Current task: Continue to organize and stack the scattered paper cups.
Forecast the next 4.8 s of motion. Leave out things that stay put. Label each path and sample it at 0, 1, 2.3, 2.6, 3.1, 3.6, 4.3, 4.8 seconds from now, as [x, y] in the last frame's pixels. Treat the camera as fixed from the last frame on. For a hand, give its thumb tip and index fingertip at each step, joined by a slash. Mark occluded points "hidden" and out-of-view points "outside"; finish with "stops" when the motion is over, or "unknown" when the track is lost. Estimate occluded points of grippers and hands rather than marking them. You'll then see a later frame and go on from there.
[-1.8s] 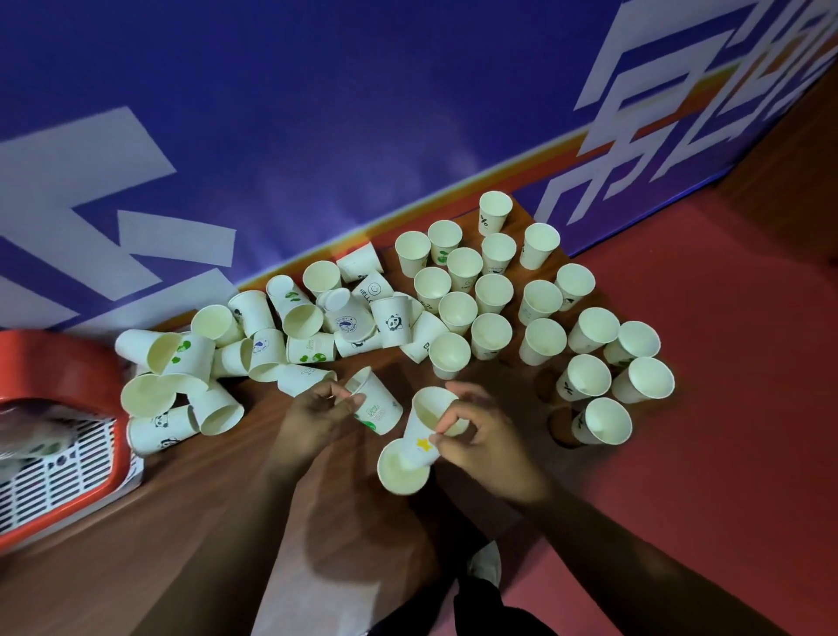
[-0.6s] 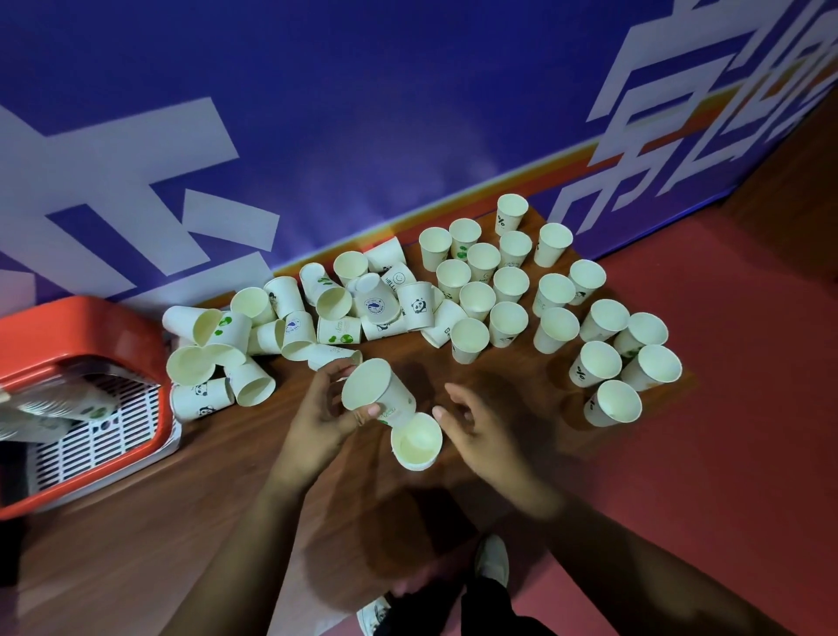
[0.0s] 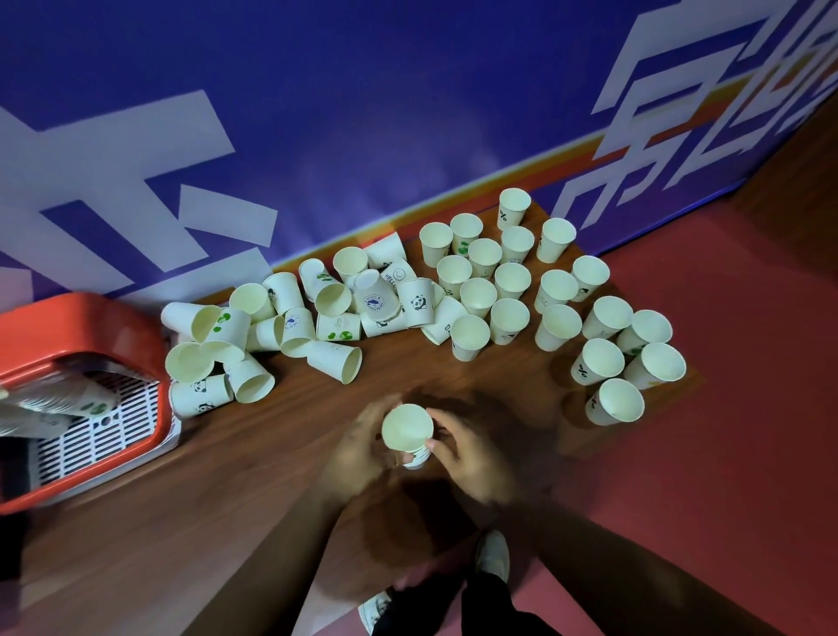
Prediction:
stack of paper cups with black print: [411, 443] [419, 449] [419, 449] [416, 453] [410, 453] [424, 443] [489, 391] [471, 396]
white paper cup: [469, 337] [467, 341] [411, 422] [417, 440] hidden hidden hidden hidden
paper cup with black cartoon: [508, 321] [508, 321] [467, 365] [458, 397] [413, 440] hidden hidden hidden
paper cup with dark picture: [558, 328] [558, 328] [558, 328] [558, 328] [558, 328] [558, 328] [560, 325] [522, 336]
left hand: [410, 460]/[405, 400] [459, 359]/[456, 329] [409, 449]/[398, 440] [415, 478]/[408, 431] [406, 461]/[398, 413] [422, 476]/[406, 427] [501, 397]/[484, 363] [488, 404]/[466, 373]
right hand: [429, 441]/[426, 409] [532, 341]/[535, 324] [481, 374]/[486, 375] [466, 412]/[476, 413] [417, 470]/[417, 398] [430, 433]/[444, 406] [544, 331]/[552, 319] [540, 343]/[538, 347]

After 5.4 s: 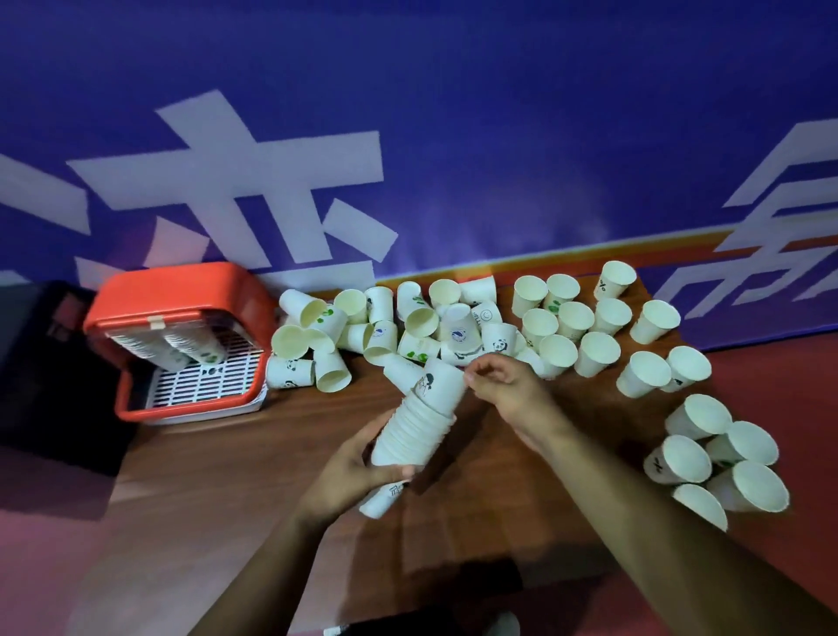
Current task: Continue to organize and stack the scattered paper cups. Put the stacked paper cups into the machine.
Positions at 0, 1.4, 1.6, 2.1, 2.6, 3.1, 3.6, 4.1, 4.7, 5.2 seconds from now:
stack of paper cups with black print: [405, 452] [186, 362] [198, 350] [211, 339] stops
blue-logo paper cup forming a stack: [331, 370] [331, 370] [331, 370] [331, 370] [331, 370] [291, 362] [268, 395] [238, 396] stops
plain white paper cup: [402, 372] [402, 372] [402, 372] [402, 372] [402, 372] [402, 372] [402, 372] [380, 374] [390, 405] [324, 418]
paper cup with panda print: [289, 372] [289, 372] [289, 372] [289, 372] [289, 372] [236, 356] [206, 368] [206, 368] [237, 390] [244, 391]
left hand: [411, 475]/[404, 416] [173, 387]/[176, 359] [184, 371]/[183, 347] [193, 355]/[194, 345] [186, 368]/[191, 354] [247, 371]/[256, 364] [268, 427]/[284, 393] [294, 440]/[291, 409] [245, 419]/[248, 387] [280, 429]/[262, 402]
right hand: [465, 379]/[464, 377] [188, 380]/[194, 363] [199, 369]/[207, 359] [216, 358]/[225, 337] [204, 364]/[212, 351] [290, 363]/[306, 356] [295, 390]/[304, 405] [350, 385]/[376, 371] [379, 421]/[402, 403] [313, 434]/[333, 389]

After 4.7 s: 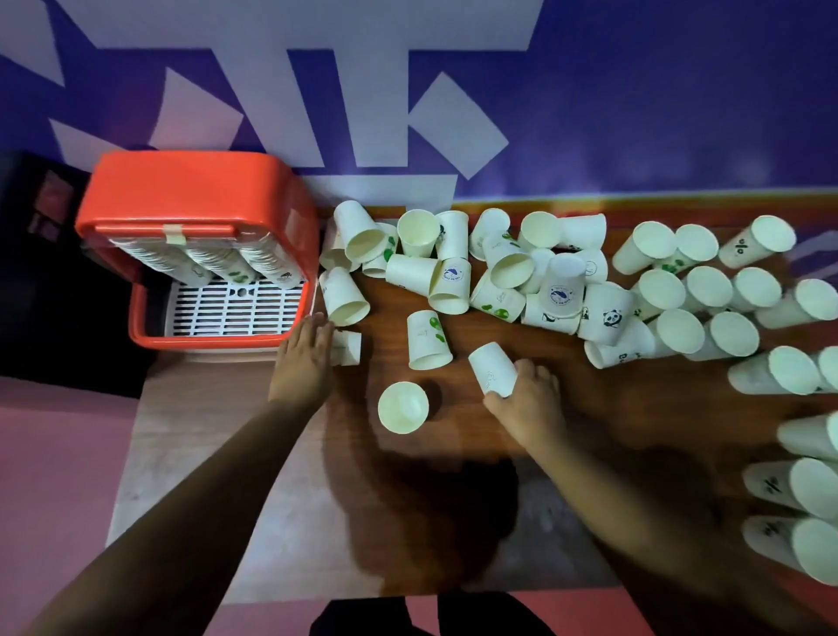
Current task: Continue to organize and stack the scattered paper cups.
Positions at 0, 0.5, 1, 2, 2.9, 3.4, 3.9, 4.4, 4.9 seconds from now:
blue-logo paper cup forming a stack: [403, 408] [403, 408] [403, 408] [403, 408] [403, 408] [403, 408] [450, 431] [474, 414] [474, 414]
plain white paper cup: [495, 371] [446, 396] [418, 415] hidden hidden hidden hidden hidden hidden
paper cup with panda print: [339, 348] [365, 364] [341, 370] hidden hidden hidden hidden hidden hidden
paper cup with green leaves: [428, 340] [428, 340] [428, 340] [429, 379] [425, 434] hidden hidden hidden hidden
paper cup with hello print: [343, 296] [343, 296] [343, 296] [356, 289] [369, 331] [401, 416] [447, 425] [479, 414] hidden
left hand: [325, 364]/[328, 325] [374, 389]/[351, 351] [356, 381]/[332, 357] [378, 299]/[355, 275] [364, 337]/[346, 321] [401, 426]/[396, 372] [458, 453]/[455, 401] [496, 379]/[481, 347] [483, 286]/[447, 267]
right hand: [491, 395]/[517, 375] [439, 421]/[460, 362] [422, 395]/[441, 359] [431, 387]/[448, 359] [414, 467]/[412, 394] [474, 414]/[493, 377] [537, 388]/[557, 366] [598, 320]/[628, 309] [604, 298]/[657, 269]

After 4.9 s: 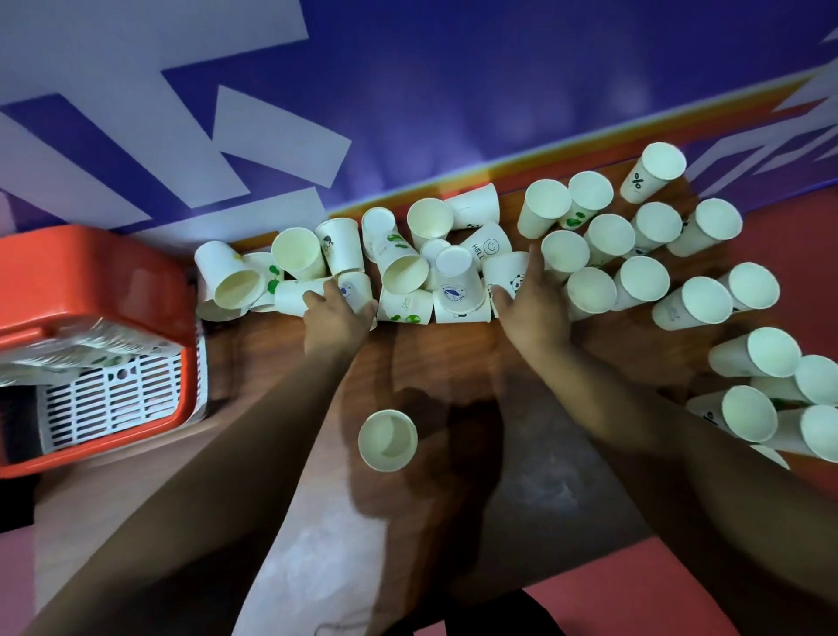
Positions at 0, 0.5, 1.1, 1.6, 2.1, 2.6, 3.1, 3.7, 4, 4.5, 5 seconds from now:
paper cup with panda print: [507, 279] [503, 326] [400, 431] [377, 452] hidden hidden hidden hidden hidden hidden hidden
paper cup with blue logo: [355, 292] [360, 316] [313, 416] [332, 470] [375, 452] hidden hidden hidden hidden hidden hidden
paper cup with blue logo: [457, 279] [457, 279] [457, 279] [457, 279] [457, 279] [441, 283] [457, 279] [371, 353] [317, 402] [302, 450] [361, 458]
paper cup with small black print: [539, 322] [539, 322] [539, 322] [539, 322] [539, 322] [527, 316] [546, 317] [514, 362] [411, 443] [368, 477] hidden
left hand: [375, 303]/[334, 290] [373, 326]/[342, 320] [310, 420]/[286, 412] [340, 488]/[316, 423] [407, 476]/[378, 404] [450, 278]/[406, 258] [466, 277]/[431, 250] [352, 357]/[348, 364] [298, 409]/[298, 410] [286, 473]/[286, 431] [348, 467]/[343, 416]
right hand: [496, 285]/[541, 243] [486, 335]/[525, 288] [386, 472]/[412, 393] [401, 499]/[406, 415] [493, 374]/[513, 341] [525, 322]/[547, 293] [551, 325]/[575, 303] [525, 365]/[533, 363] [409, 455]/[413, 417] [365, 437]/[380, 397] [364, 474]/[382, 416]

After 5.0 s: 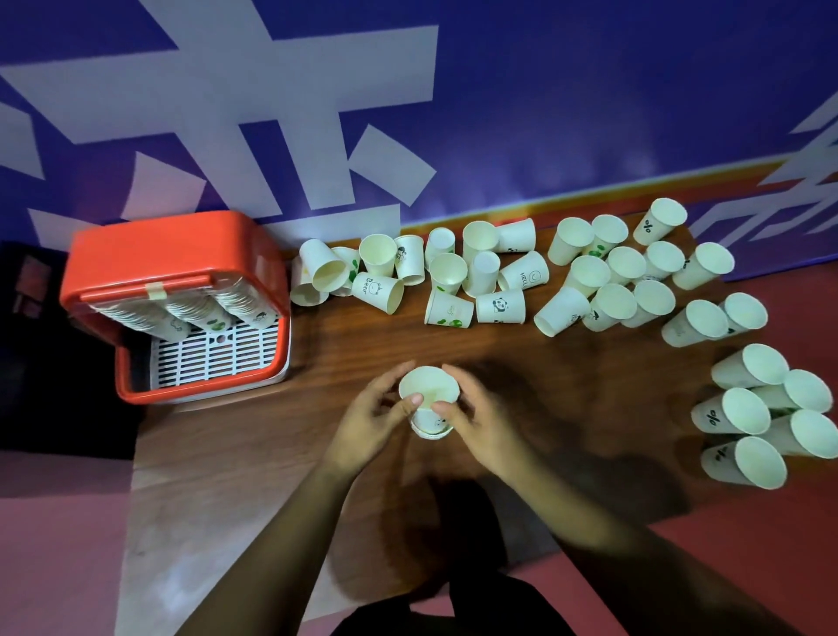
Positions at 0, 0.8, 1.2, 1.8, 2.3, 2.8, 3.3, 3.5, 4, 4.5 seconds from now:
blue-logo paper cup forming a stack: [431, 420] [431, 420] [431, 420] [431, 420] [431, 420] [431, 420] [431, 420] [427, 413] [437, 421] [488, 394]
paper cup with green leaves: [449, 309] [449, 309] [450, 310] [437, 323] [407, 326] [357, 357] [413, 398] [426, 403] hidden hidden
paper cup with panda print: [500, 307] [500, 307] [501, 304] [481, 335] [496, 338] [442, 404] hidden hidden hidden hidden
left hand: [421, 399]/[415, 366] [419, 333]/[413, 332] [437, 320]/[432, 323] [434, 332]/[424, 315] [415, 336]/[406, 337] [364, 366]/[332, 338] [423, 424]/[405, 374] [434, 434]/[418, 374] [451, 438]/[425, 387] [524, 369]/[497, 354]
right hand: [433, 405]/[443, 372] [515, 331]/[530, 323] [513, 312]/[526, 307] [499, 343]/[498, 341] [509, 347]/[517, 348] [436, 432]/[433, 374] [431, 393]/[430, 359] [440, 412]/[439, 380] [458, 392]/[451, 384] [557, 337]/[558, 334]

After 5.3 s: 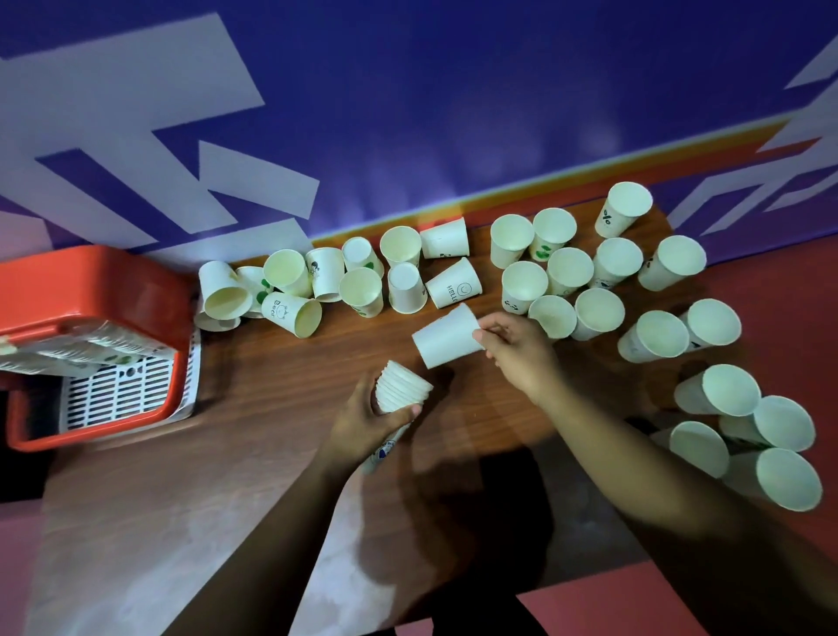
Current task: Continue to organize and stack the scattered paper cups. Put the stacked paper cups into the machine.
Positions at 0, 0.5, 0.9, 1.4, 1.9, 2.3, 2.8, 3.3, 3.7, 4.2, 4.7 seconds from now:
blue-logo paper cup forming a stack: [394, 409] [436, 392] [439, 407] [424, 416] [437, 412] [427, 400] [402, 417] [324, 452] [196, 494] [11, 438] [68, 395]
paper cup with small dark logo: [448, 336] [455, 369] hidden hidden hidden hidden hidden hidden hidden hidden hidden
paper cup with black cartoon: [551, 319] [551, 319] [558, 319] [482, 349] [461, 372] hidden hidden hidden hidden hidden hidden
paper cup with small green print: [522, 286] [522, 286] [522, 286] [522, 286] [522, 286] [535, 284] [477, 323] [341, 398] hidden hidden hidden
left hand: [420, 409]/[396, 376] [461, 414]/[446, 367] [467, 409]/[452, 378] [455, 423]/[436, 381] [465, 417]/[454, 378] [447, 383]/[430, 372] [418, 409]/[402, 393] [323, 477]/[312, 434] [150, 536]/[158, 476] outside [16, 438]/[5, 396]
right hand: [479, 334]/[477, 331] [471, 382]/[464, 377] [538, 342]/[547, 326] [508, 349]/[501, 347] [483, 375]/[473, 370] [521, 306]/[527, 290] [509, 319]/[505, 313] [346, 408]/[340, 404] [139, 491]/[165, 433] outside [21, 432]/[27, 391]

